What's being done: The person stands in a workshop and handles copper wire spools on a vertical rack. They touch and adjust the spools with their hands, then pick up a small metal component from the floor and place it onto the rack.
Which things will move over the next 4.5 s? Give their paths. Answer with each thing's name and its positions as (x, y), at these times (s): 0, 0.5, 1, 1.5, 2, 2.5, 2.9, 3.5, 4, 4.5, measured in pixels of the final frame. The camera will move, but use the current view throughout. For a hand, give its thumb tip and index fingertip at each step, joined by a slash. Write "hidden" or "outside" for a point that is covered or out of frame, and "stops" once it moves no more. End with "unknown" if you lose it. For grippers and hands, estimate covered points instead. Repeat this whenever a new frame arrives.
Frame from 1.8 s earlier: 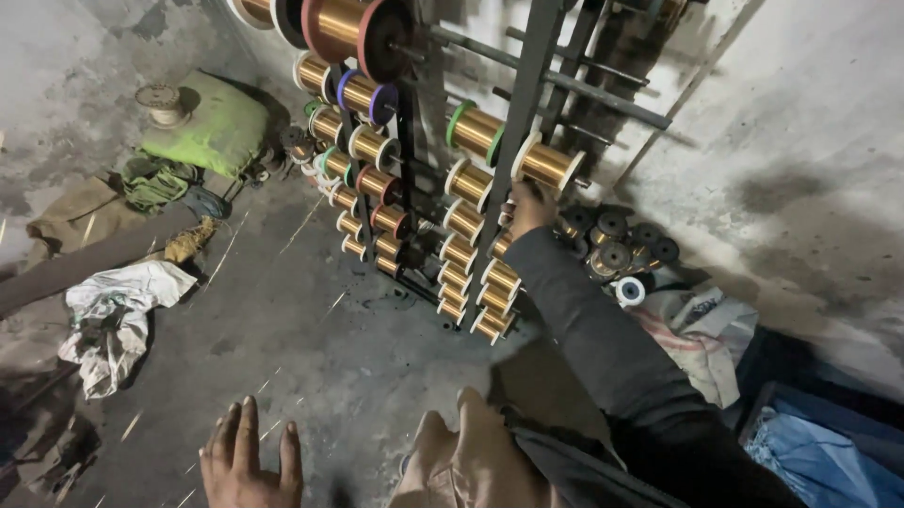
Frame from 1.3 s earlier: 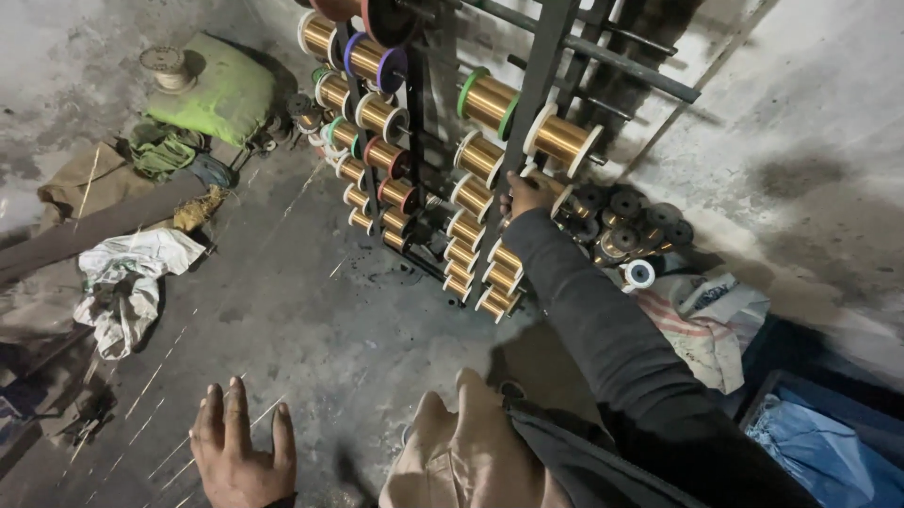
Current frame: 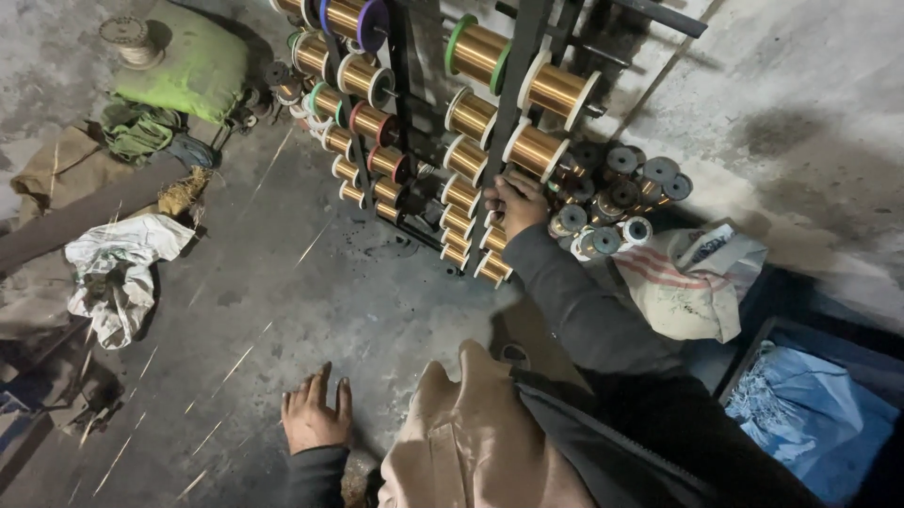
white-flanged copper wire spool: (535, 151) (535, 151) (535, 151) (535, 151) (535, 151) (538, 146) (539, 145) (528, 150) (509, 156) (515, 150)
left hand: (343, 382)/(327, 364) (344, 387)/(344, 389) (344, 396)/(341, 400) (341, 403)/(338, 410) (336, 410)/(333, 416) (326, 414)/(325, 424) (326, 413)/(325, 420) (338, 407)/(337, 416) (324, 413)/(318, 416) (330, 403)/(332, 406)
right hand: (499, 180)/(498, 181) (497, 185)/(493, 180) (501, 183)/(495, 182) (496, 187)/(490, 187) (503, 174)/(496, 172) (512, 161)/(507, 154) (512, 159)/(505, 155) (509, 166)/(505, 163) (507, 170)/(510, 171) (508, 171)/(509, 170)

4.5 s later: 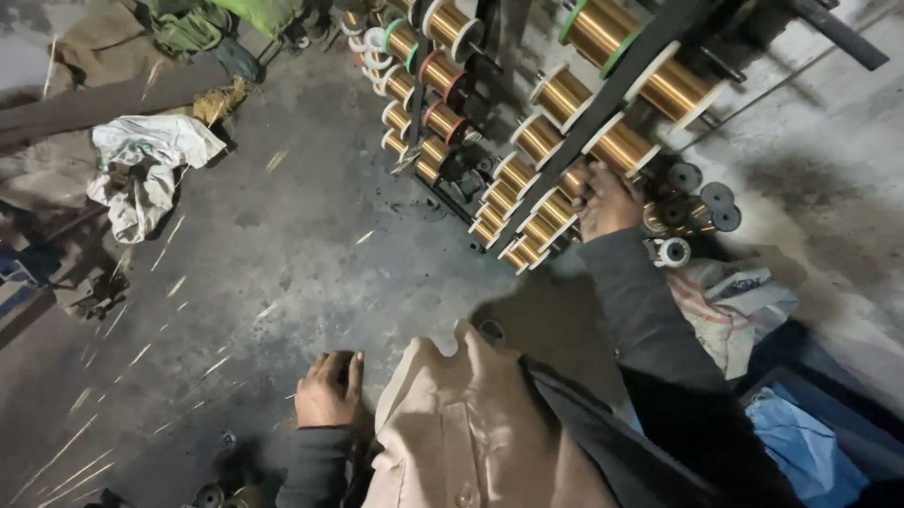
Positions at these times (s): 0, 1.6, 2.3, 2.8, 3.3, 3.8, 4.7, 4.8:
white-flanged copper wire spool: (623, 147) (607, 163) (563, 240) (563, 240) (579, 208) (597, 173) (647, 146) (650, 147)
left hand: (358, 357)/(357, 359) (399, 330)/(392, 330) (386, 305)/(381, 309) (379, 307)/(374, 312) (378, 306)/(368, 310) stops
right hand: (597, 165)/(598, 165) (612, 148)/(607, 159) unknown

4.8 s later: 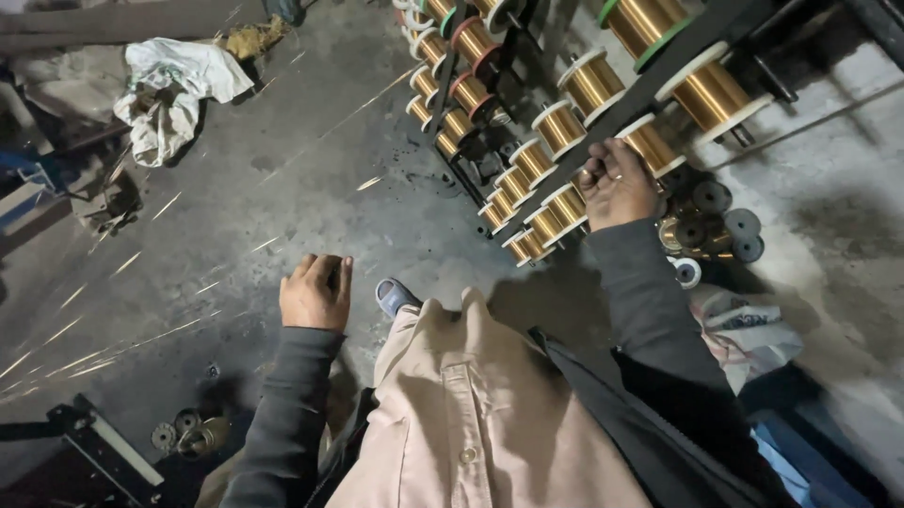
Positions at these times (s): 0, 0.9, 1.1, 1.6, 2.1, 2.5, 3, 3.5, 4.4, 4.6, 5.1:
left hand: (350, 260)/(340, 268) (359, 264)/(351, 272) (360, 268)/(353, 275) (366, 278)/(358, 285) (369, 278)/(361, 285) (371, 279)/(363, 287) (371, 278)/(363, 286) (367, 281)/(359, 289) stops

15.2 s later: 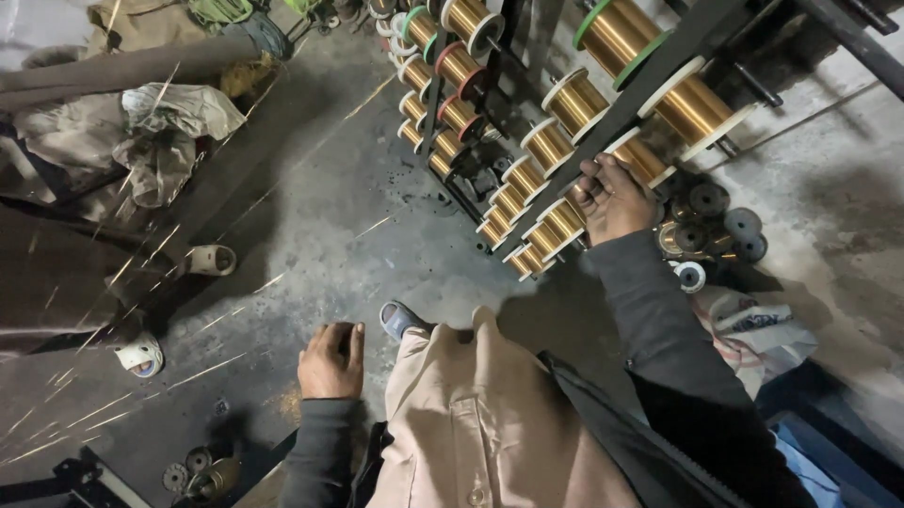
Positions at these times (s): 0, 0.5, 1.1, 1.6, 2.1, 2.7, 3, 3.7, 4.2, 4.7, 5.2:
left hand: (361, 323)/(354, 331) (343, 327)/(345, 300) (374, 332)/(370, 319) (361, 332)/(361, 327) (354, 331)/(352, 334) stops

